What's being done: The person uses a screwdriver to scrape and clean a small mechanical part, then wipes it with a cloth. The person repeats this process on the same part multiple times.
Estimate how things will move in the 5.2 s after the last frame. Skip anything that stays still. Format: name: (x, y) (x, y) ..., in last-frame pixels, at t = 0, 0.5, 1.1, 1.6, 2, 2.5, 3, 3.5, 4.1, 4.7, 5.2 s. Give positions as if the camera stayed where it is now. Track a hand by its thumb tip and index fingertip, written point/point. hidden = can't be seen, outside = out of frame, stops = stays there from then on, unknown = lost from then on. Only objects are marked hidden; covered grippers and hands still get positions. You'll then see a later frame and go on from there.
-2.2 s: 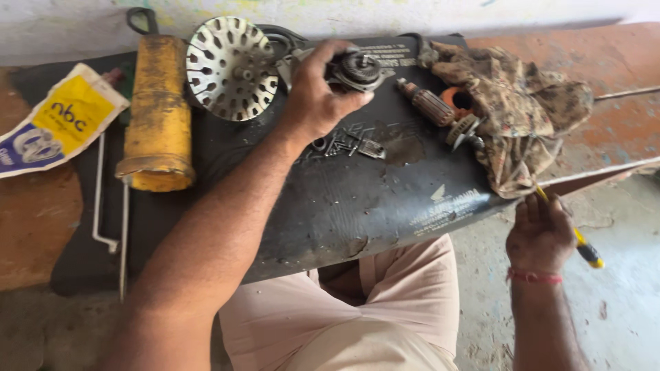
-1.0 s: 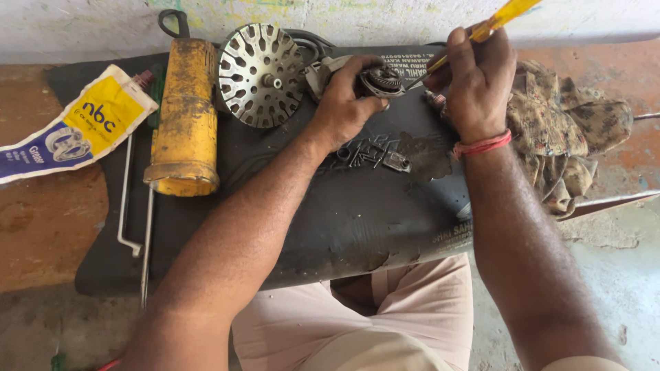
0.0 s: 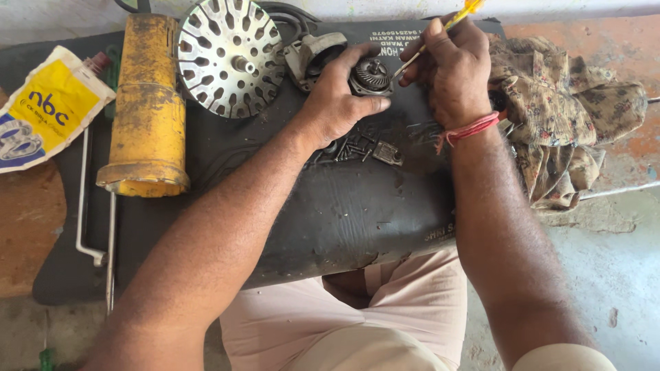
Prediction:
small metal gear assembly: (371, 77) (365, 73) (362, 60) (361, 63) (358, 58) (370, 56) (361, 46) (355, 42) (348, 40) (349, 47) (349, 49)
yellow-handled screwdriver: (452, 23) (452, 24) (483, 20) (498, 19) (481, 32) (487, 28) (481, 29) (478, 33) (466, 40) (488, 43) (474, 34)
left hand: (386, 105)/(381, 52) (377, 99)/(381, 45) (386, 90)/(369, 47) (388, 85)/(358, 47) (388, 78)/(360, 40) (390, 84)/(360, 11) (392, 72)/(353, 18) (387, 66)/(345, 18) (377, 58)/(337, 1) (368, 61)/(335, 9) (381, 61)/(346, 14)
right hand: (436, 20)/(427, 29) (435, 26)/(419, 39) (452, 17)/(436, 35) (444, 26)/(444, 29) (430, 43)/(430, 41) (437, 42)/(438, 39) (447, 28)/(445, 32) (448, 30)/(442, 32) (435, 34)/(434, 34) (436, 37)/(434, 41) (447, 26)/(435, 36)

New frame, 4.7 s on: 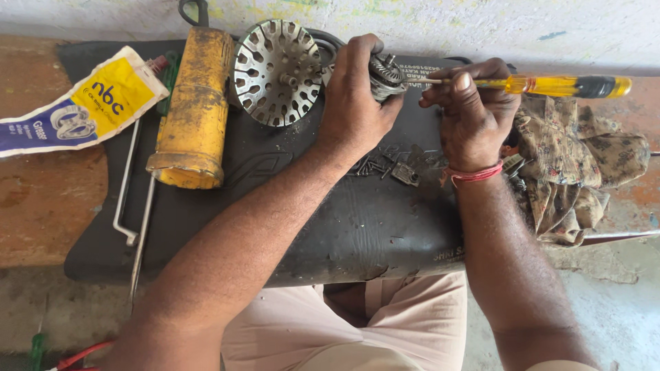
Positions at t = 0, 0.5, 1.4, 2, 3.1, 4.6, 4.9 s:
yellow-handled screwdriver: (511, 85) (499, 76) (505, 80) (504, 81) (491, 81) (575, 276) (537, 294)
left hand: (400, 90)/(379, 43) (412, 91)/(387, 48) (403, 89)/(384, 46) (402, 95)/(389, 47) (425, 101)/(394, 40) (417, 107)/(391, 41) (417, 111)/(392, 44)
right hand: (466, 75)/(462, 78) (476, 67)/(464, 74) (464, 73)/(459, 74) (458, 76)/(457, 80) (470, 76)/(462, 75) (568, 228)/(584, 234) (530, 262)/(546, 265)

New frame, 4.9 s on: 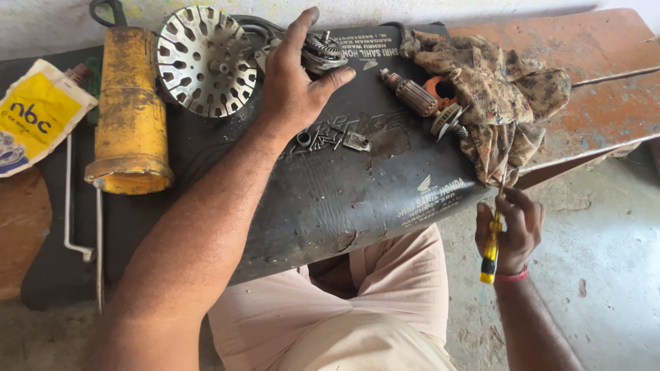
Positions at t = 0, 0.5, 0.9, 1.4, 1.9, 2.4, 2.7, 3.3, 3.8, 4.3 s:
small metal gear assembly: (324, 54) (324, 54) (313, 41) (311, 37) (306, 32) (307, 33) (305, 30) (311, 30) (304, 24) (304, 21)
yellow-handled screwdriver: (495, 227) (547, 220) (469, 1) outside outside (407, 1) (403, 2) (402, 2) (399, 16) (434, 51)
left hand: (353, 75)/(316, 12) (348, 78)/(315, 4) (346, 64)/outside (334, 53)/outside (332, 47)/outside (335, 48)/outside (333, 47)/outside (335, 50)/outside (334, 44)/outside (337, 43)/outside
right hand: (484, 200)/(498, 199) (514, 199)/(507, 189) (415, 4)/(420, 0) outside (378, 5)/(378, 8) (371, 14)/(372, 12) (367, 15)/(368, 14) (374, 11)/(376, 6) (366, 22)/(369, 11) (395, 52)/(399, 41)

